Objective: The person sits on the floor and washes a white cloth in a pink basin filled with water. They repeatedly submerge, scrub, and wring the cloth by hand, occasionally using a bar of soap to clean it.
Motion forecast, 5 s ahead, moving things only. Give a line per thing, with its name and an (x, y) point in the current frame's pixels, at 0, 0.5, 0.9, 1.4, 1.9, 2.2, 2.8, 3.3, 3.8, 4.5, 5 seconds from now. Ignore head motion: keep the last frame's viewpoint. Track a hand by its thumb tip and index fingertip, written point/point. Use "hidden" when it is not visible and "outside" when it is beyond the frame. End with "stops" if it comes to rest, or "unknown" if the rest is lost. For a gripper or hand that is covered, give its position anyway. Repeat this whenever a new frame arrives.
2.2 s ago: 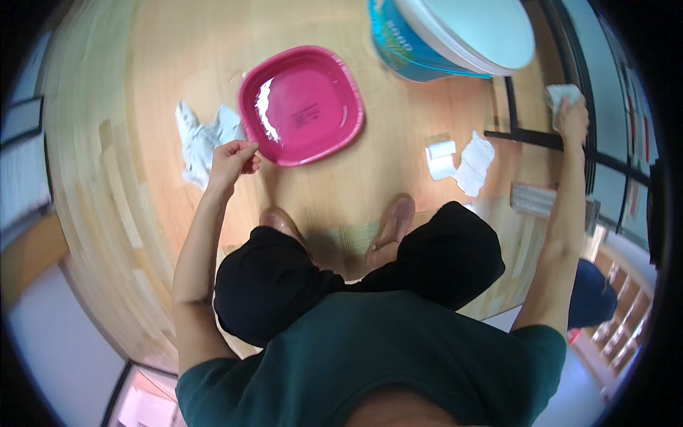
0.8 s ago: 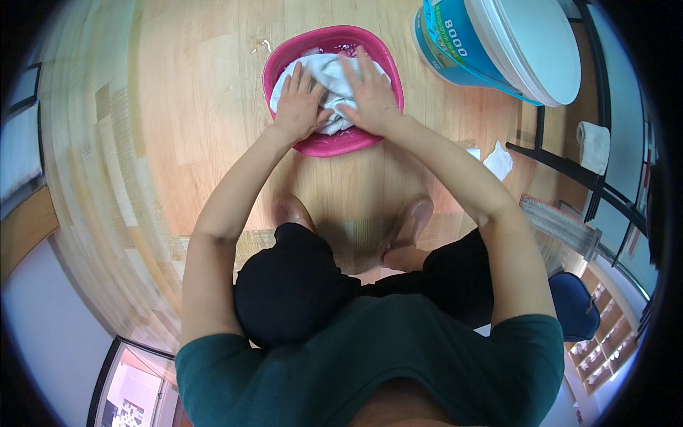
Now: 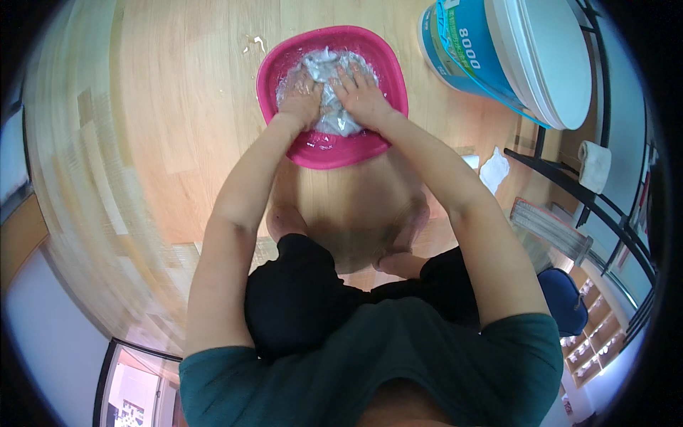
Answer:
white cloth: (330, 94) (360, 93) (385, 97) (420, 116) (349, 100) (299, 95) (325, 91) (330, 106) (341, 109) (327, 107) (343, 112)
left hand: (323, 107)/(319, 83) (351, 101)/(346, 65) (358, 113)/(358, 98) (371, 125)/(356, 45) (364, 37)/(371, 46) (221, 43)/(260, 39) (319, 97)/(295, 71) (306, 56)/(329, 60) (313, 60)/(336, 70) (289, 58)/(313, 61) (321, 60)/(333, 69)
right hand: (346, 99)/(335, 77) (420, 48)/(398, 45) (448, 61)/(450, 64) (451, 30)/(409, 41) (352, 111)/(340, 74) (372, 107)/(364, 89) (329, 99)/(325, 74) (322, 121)/(327, 101) (353, 72)/(355, 81) (324, 108)/(325, 85) (332, 67)/(339, 69)

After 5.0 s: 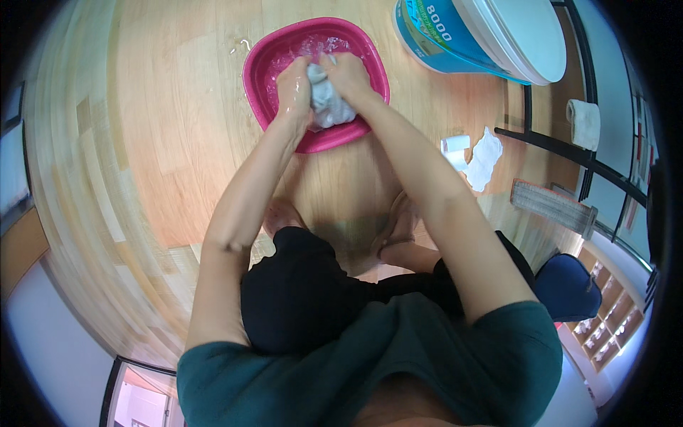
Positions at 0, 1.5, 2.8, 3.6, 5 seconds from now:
left hand: (301, 52)/(314, 60) (317, 76)/(311, 77) (306, 76)/(291, 58) (296, 49)/(315, 58) (319, 59)/(326, 63)
right hand: (313, 60)/(321, 63) (341, 47)/(335, 60) (320, 77)/(318, 62) (334, 53)/(336, 66) (323, 57)/(327, 59)

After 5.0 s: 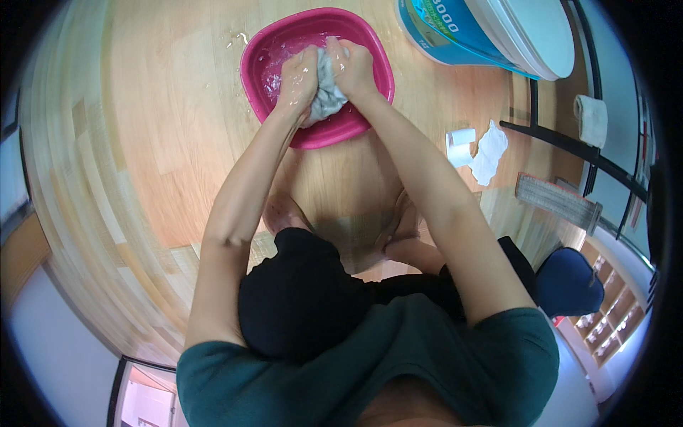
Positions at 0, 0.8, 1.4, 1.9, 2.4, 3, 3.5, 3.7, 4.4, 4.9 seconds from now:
white cloth: (327, 88) (320, 84) (313, 84) (310, 85) (298, 81) (294, 86) (289, 94) (283, 94) (292, 93) (301, 82)
white oval soap bar: (459, 155) (459, 155) (459, 155) (472, 145) (484, 136) (307, 62) (295, 70) (304, 72) hidden hidden
left hand: (317, 52)/(324, 55) (297, 67)/(303, 64) (283, 77)/(292, 72) (312, 97)/(317, 73) (269, 56)/(284, 46) (276, 42)/(307, 32) (271, 52)/(295, 42) (286, 63)/(293, 45) (287, 62)/(307, 52) (299, 58)/(326, 53)
right hand: (321, 50)/(325, 51) (358, 51)/(350, 50) (472, 118)/(474, 124) (456, 140)/(464, 155) (473, 130)/(474, 133) (353, 87)/(351, 70) (339, 60)/(334, 49) (329, 79)/(321, 64) (299, 63)/(297, 43) (341, 39)/(319, 42)

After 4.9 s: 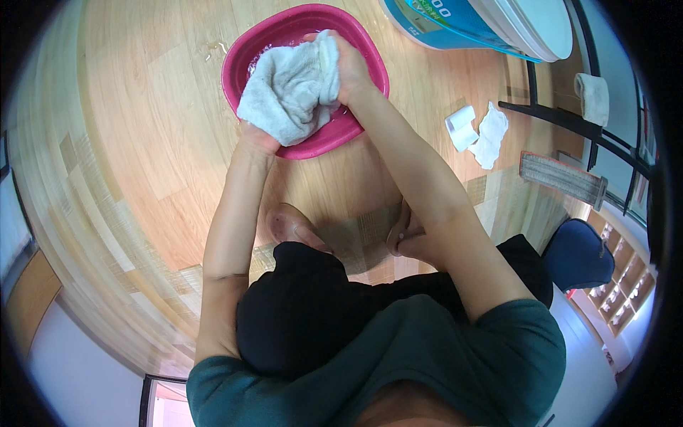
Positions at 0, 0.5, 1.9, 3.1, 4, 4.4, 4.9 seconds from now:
white cloth: (290, 88) (271, 87) (287, 94) (318, 60) (284, 66) (301, 81) (308, 55)
left hand: (284, 64)/(313, 54) (260, 62)/(277, 46) (243, 64)/(271, 53) (263, 44)/(284, 33) (250, 46)/(286, 32) (247, 52)/(291, 34) (251, 54)/(294, 43)
right hand: (328, 35)/(303, 41) (275, 68)/(276, 46) (313, 46)/(295, 36) (403, 12)/(378, 9) (275, 69)/(264, 37) (278, 26)/(287, 2) (271, 80)/(271, 47)

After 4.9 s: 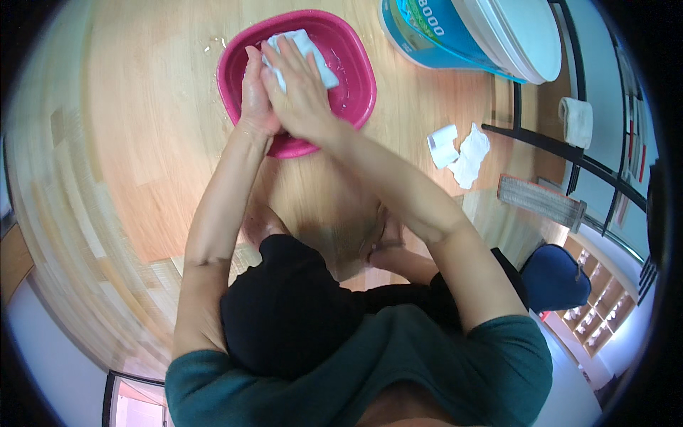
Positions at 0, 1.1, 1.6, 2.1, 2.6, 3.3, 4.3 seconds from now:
white cloth: (303, 58) (334, 56) (321, 40) (295, 73) (286, 54) (325, 70) (341, 58)
left hand: (250, 50)/(292, 45) (280, 92)/(279, 80) (238, 45)/(253, 36) (257, 48)/(299, 36) (243, 46)/(292, 38) (299, 41)/(303, 29) (266, 50)/(292, 50)
right hand: (265, 76)/(270, 46) outside outside (289, 23)/(296, 4) (270, 76)/(270, 49) (338, 48)/(331, 36) (410, 13)/(404, 13)

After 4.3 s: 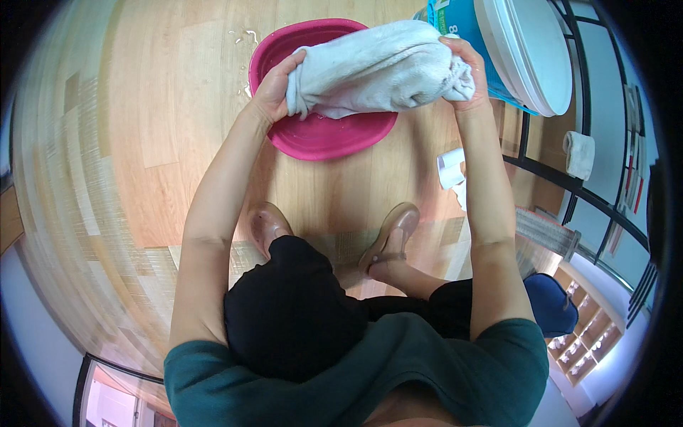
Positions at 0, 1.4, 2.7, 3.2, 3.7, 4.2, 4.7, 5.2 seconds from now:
white cloth: (374, 69) (338, 74) (350, 67) (365, 66) (327, 74) (326, 86) (350, 64) (329, 70)
white oval soap bar: hidden hidden hidden hidden hidden (316, 75) (299, 84) (323, 75)
left hand: (302, 50)/(325, 54) (307, 45)/(344, 47) (320, 53)/(322, 47) (291, 66)/(301, 53) (297, 49)/(322, 42) (286, 38)/(341, 42) (260, 53)/(306, 52) (276, 40)/(333, 43)
right hand: (444, 37)/(438, 37) (375, 27)/(357, 29) (380, 40)/(371, 35) (446, 35)/(430, 32) (359, 40)/(363, 33) (333, 32)/(330, 21) (418, 28)/(401, 23) (333, 86)/(334, 55)

